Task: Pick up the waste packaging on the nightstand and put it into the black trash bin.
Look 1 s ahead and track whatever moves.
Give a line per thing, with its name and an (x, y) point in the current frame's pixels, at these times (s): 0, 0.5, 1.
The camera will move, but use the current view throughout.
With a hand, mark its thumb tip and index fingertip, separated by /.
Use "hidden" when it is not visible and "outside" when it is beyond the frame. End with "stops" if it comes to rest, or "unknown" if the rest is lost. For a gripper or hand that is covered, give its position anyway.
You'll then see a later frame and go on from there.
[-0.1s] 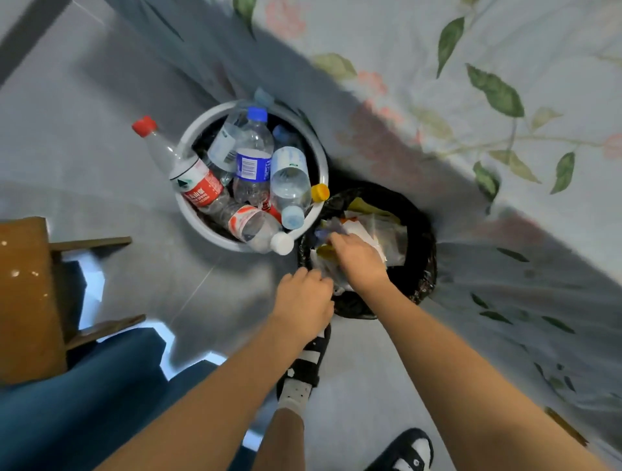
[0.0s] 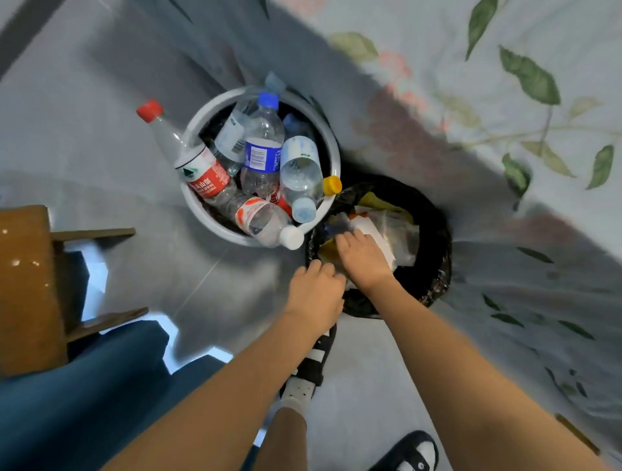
crumpled clear, white and yellow plastic packaging: (371, 240) (363, 254) (358, 254)
left hand: (342, 290)/(337, 273) (334, 300)/(341, 286) (326, 302)/(330, 300)
right hand: (349, 258)/(344, 247) (359, 265)/(355, 258) (367, 275)/(357, 266)

